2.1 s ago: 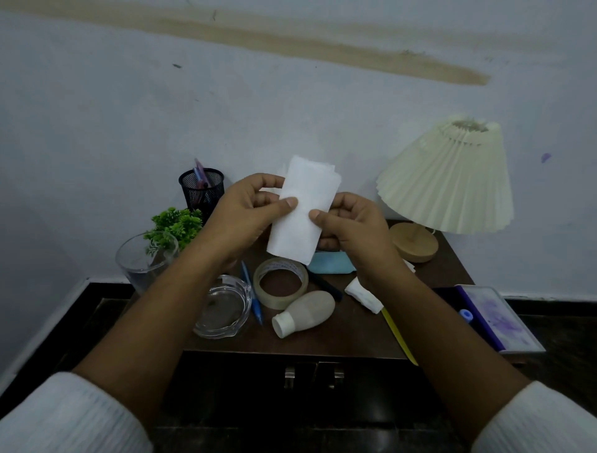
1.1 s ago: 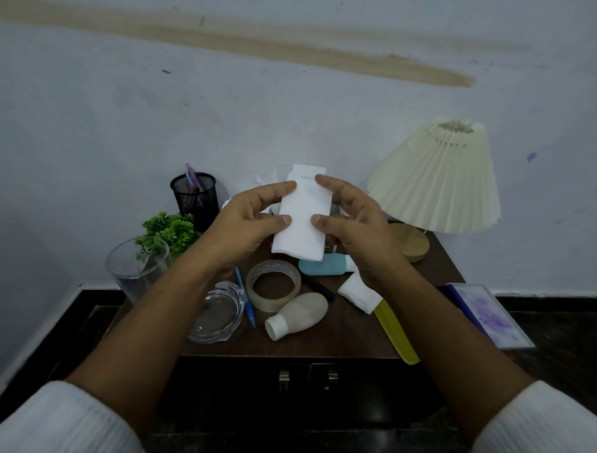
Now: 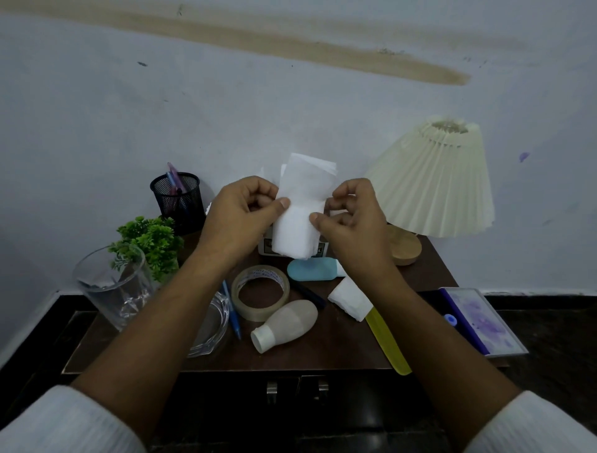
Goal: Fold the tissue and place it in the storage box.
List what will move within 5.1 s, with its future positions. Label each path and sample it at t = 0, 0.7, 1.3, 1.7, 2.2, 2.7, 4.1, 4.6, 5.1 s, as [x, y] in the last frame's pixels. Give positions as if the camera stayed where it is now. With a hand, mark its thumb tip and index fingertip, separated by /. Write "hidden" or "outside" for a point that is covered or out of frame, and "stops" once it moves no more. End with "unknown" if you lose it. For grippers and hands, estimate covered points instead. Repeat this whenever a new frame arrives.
white folded tissue: [302, 205] [304, 177] [313, 177] [302, 194] [303, 201] [346, 180] [337, 179] [329, 176] [331, 181]
left hand: [285, 199]/[279, 200] [293, 188]/[299, 174] [296, 194]/[287, 175] [300, 203]/[298, 184] [292, 206]/[294, 186] [303, 211]/[313, 186] [317, 182]/[333, 195] [314, 181]/[327, 195] [317, 184]/[326, 197]
right hand: [317, 214]/[330, 200] [314, 204]/[322, 185] [330, 201]/[326, 197] [323, 202]/[332, 189] [322, 221]/[308, 211] [336, 225]/[342, 188] [326, 228]/[327, 202] [317, 233]/[321, 193] [319, 238]/[325, 192]

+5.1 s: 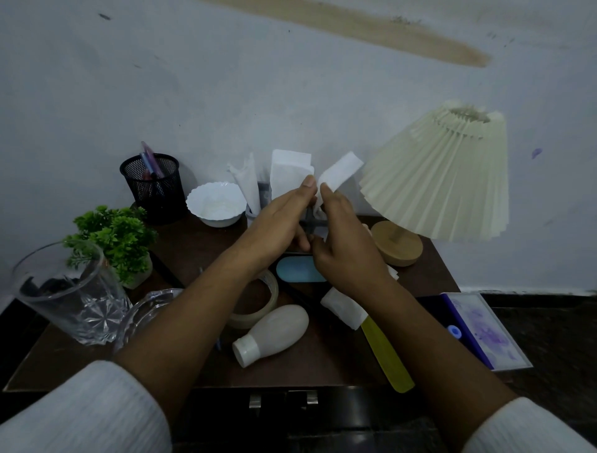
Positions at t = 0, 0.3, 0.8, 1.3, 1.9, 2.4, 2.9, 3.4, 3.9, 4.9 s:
white folded tissue: [337, 177] [326, 177] [326, 185] [349, 216] stops
white folded tissue: [344, 307] [344, 307] [344, 307] [344, 307] [347, 303] [338, 289] [305, 263] [317, 257] [318, 248] [301, 239]
left hand: [314, 175]/[323, 189] [314, 176]/[323, 191] [316, 178]/[330, 197] [327, 213]/[336, 224] [339, 269]/[346, 273] [309, 261]/[332, 211] [292, 223]/[288, 216] [292, 246]/[302, 218] [296, 259]/[305, 209] [294, 257]/[284, 203]
right hand: [313, 236]/[323, 185] [319, 237]/[320, 196] [317, 234]/[315, 198] [353, 251]/[343, 232] [344, 313]/[347, 293] [350, 253]/[346, 256] [330, 248]/[350, 234] [319, 251]/[314, 228] [317, 257]/[322, 206] [327, 251]/[341, 191]

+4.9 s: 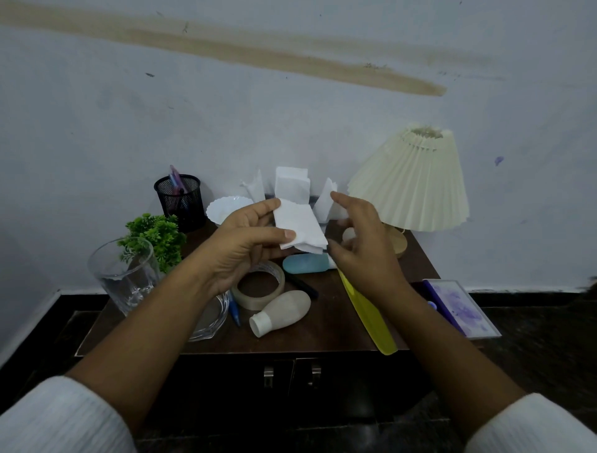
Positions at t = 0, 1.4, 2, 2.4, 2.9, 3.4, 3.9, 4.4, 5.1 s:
white folded tissue: [300, 227] [297, 186] [294, 189] [294, 187] [296, 184] [297, 191] [291, 196] stops
left hand: [296, 242]/[287, 206] [278, 204]/[291, 185] [285, 209]/[288, 188] [282, 205]/[291, 186] [279, 201]/[290, 187] [276, 208]/[287, 194] [280, 214]/[285, 205] [284, 221]/[285, 209] [284, 219]/[286, 205]
right hand: [322, 242]/[330, 194] [310, 208]/[306, 192] [307, 213]/[304, 189] [310, 203]/[304, 187] [312, 203]/[305, 190] [316, 212]/[308, 198] [309, 217]/[305, 201] [303, 224]/[300, 210] [306, 220]/[305, 206]

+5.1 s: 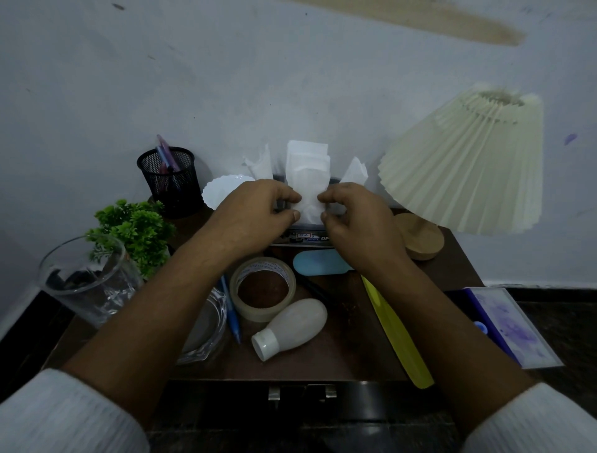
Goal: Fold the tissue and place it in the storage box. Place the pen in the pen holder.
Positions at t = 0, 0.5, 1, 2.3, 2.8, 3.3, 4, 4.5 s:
gray storage box: [304, 230] [304, 230] [304, 230] [319, 207] stops
black pen: [315, 290] [315, 290] [315, 290] [315, 290] [315, 290] [305, 284] [241, 237] [214, 228]
left hand: [297, 209]/[300, 191] [289, 196]/[287, 199] [276, 225]/[270, 216] [294, 211]/[285, 194] [285, 233]/[290, 224] [242, 285]/[248, 281] [247, 221]/[249, 238] [221, 212]/[225, 222]
right hand: [325, 211]/[324, 192] [330, 213]/[329, 209] [343, 236]/[347, 225] [339, 226]/[345, 203] [322, 263]/[319, 246] [313, 290]/[322, 287] [261, 265]/[267, 277] [268, 289]/[277, 297]

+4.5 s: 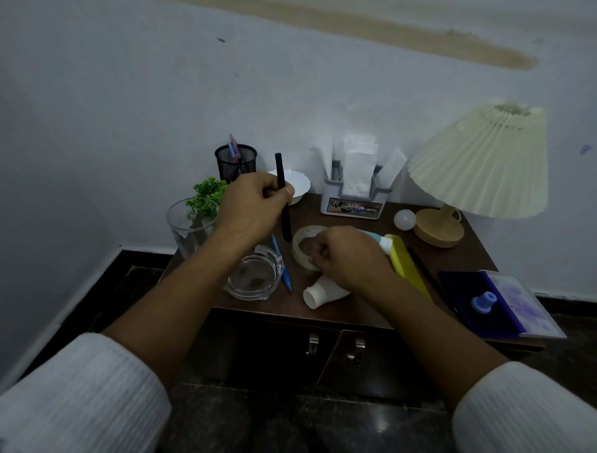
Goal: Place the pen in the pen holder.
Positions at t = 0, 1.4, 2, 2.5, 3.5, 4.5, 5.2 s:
black pen: [283, 197] [262, 153] [218, 110] [230, 155] stops
blue pen: [282, 264] [312, 193] [263, 121] [250, 149] stops
small green potted plant: [207, 201] [207, 201] [207, 201] [207, 201] [217, 204] [289, 167] [287, 170]
left hand: [289, 186]/[290, 195] [263, 140]/[265, 130] [216, 97]/[218, 97] [221, 126]/[217, 119] [208, 163]/[204, 198] [302, 130]/[291, 151] [264, 127]/[256, 151]
right hand: [314, 253]/[321, 261] [301, 219]/[302, 207] [258, 131]/[258, 129] [257, 138]/[258, 130] [239, 220]/[234, 206] [293, 177]/[293, 170] [287, 185]/[283, 181]

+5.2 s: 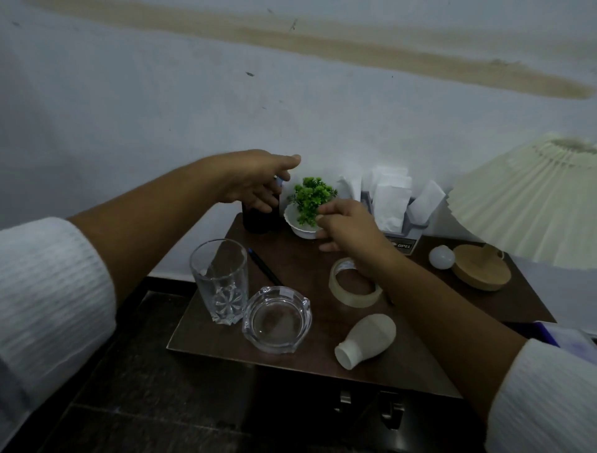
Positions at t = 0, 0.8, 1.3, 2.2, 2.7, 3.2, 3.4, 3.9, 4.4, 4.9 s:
black pen with blue tip: [265, 268] [262, 229] [362, 233] [452, 292] [455, 290] [435, 290] [430, 286] [382, 255] [285, 174] [231, 144]
thin black pencil: [463, 312] [463, 312] [463, 312] [463, 312] [463, 312] [452, 288] [448, 277] [417, 254] [329, 200] [277, 168]
left hand: [294, 163]/[283, 185] [257, 199]/[254, 207] [335, 173]/[340, 173] [431, 288]/[433, 277] [439, 269]/[427, 269] [429, 270]/[419, 265] [425, 266]/[414, 261] [368, 229]/[366, 196] [267, 136]/[270, 127] [221, 114]/[224, 110]
right hand: [316, 222]/[312, 217] [268, 226]/[270, 234] [357, 261]/[360, 247] [448, 278]/[447, 274] [497, 291]/[485, 292] [470, 298]/[465, 294] [470, 290]/[465, 278] [450, 246]/[457, 222] [367, 165]/[362, 160] [298, 133]/[294, 130]

